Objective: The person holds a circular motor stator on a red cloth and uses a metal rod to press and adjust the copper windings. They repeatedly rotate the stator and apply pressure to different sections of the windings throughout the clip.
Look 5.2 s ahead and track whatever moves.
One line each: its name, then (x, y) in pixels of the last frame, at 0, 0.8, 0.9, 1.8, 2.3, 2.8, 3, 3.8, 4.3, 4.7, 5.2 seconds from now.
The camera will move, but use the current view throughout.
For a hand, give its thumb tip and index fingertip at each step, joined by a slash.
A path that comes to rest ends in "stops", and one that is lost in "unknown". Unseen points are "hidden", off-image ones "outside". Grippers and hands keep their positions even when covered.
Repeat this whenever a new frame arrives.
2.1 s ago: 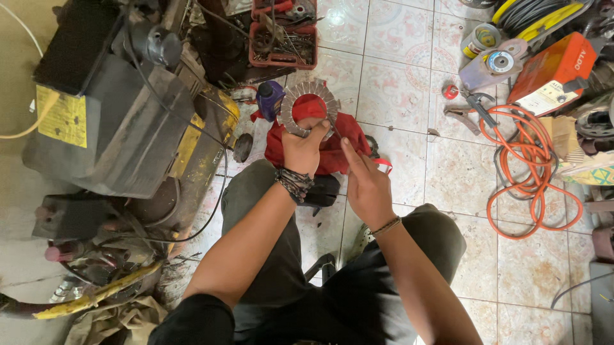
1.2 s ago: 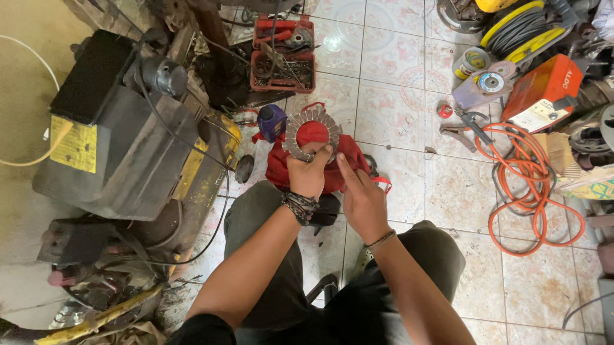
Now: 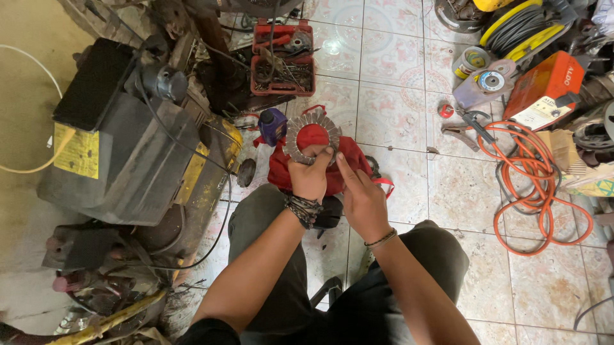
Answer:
ring-shaped metal motor stator: (313, 138) (315, 136) (329, 143) (346, 168) (333, 147) (314, 135) (312, 136) (315, 137) (307, 130) (308, 133) (312, 133)
thin dark hacksaw blade: (339, 154) (377, 163) (382, 164) (379, 168) (372, 163) (346, 157) (340, 159) (342, 159) stops
left hand: (331, 147)/(331, 155) (319, 144)/(318, 157) (325, 148)/(323, 161) (366, 178)/(360, 173) (350, 168)/(336, 172) (333, 151)/(324, 157) (329, 151)/(323, 158) (334, 155)/(325, 161) (327, 147)/(319, 154) (329, 145)/(322, 156) (332, 149)/(322, 157)
right hand: (351, 183)/(339, 157) (372, 170)/(385, 143) (376, 167)/(393, 140) (373, 169)/(390, 141) (367, 168)/(380, 140) (356, 188)/(345, 158) (355, 189)/(340, 161) (358, 186)/(342, 162) stops

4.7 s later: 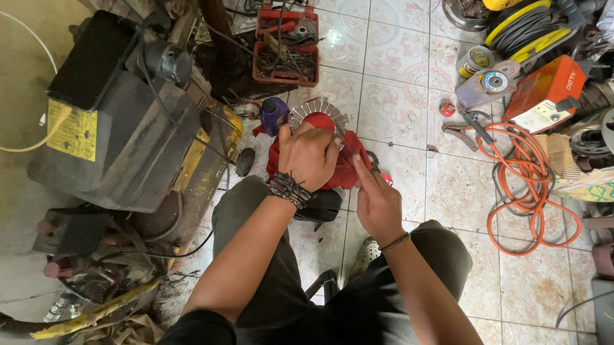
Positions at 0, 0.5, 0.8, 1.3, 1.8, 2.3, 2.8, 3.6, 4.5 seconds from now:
thin dark hacksaw blade: (353, 155) (353, 155) (354, 154) (355, 152) (354, 155) (354, 156) (383, 160) (363, 160) (355, 156)
left hand: (338, 138)/(330, 149) (340, 142)/(330, 151) (343, 145)/(331, 152) (347, 146)/(335, 154) (344, 144)/(331, 153) (340, 143)/(330, 151) (339, 149)/(330, 147) (341, 157)/(334, 148) (342, 159)/(333, 155)
right hand: (368, 185)/(356, 159) (367, 183)/(354, 158) (367, 181)/(354, 156) (366, 180)/(355, 155) (368, 183)/(354, 157) (368, 184)/(355, 158) (384, 177)/(387, 148) (371, 183)/(361, 157) (368, 183)/(355, 157)

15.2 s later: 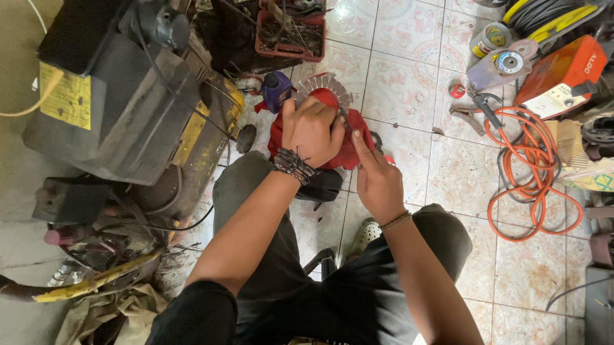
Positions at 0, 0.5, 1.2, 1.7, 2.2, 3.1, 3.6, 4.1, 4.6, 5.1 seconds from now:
left hand: (341, 120)/(332, 125) (347, 125)/(338, 130) (349, 124)/(340, 129) (337, 115)/(329, 122) (340, 116)/(333, 126) (331, 112)/(324, 121) (338, 118)/(330, 124) (334, 112)/(326, 120) (339, 120)/(330, 126) (343, 120)/(334, 126)

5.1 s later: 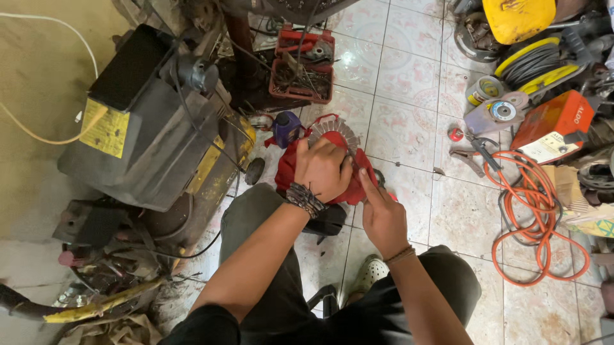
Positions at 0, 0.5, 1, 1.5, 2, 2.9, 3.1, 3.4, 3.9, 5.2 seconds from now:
ring-shaped metal motor stator: (332, 143) (328, 140) (334, 143) (328, 139) (322, 136) (326, 138) (322, 137) stops
left hand: (350, 158)/(341, 164) (345, 156)/(339, 160) (350, 158)/(341, 164) (345, 156)/(337, 161) (337, 154)/(331, 158) (340, 156)/(335, 161) (338, 155)/(332, 159) stops

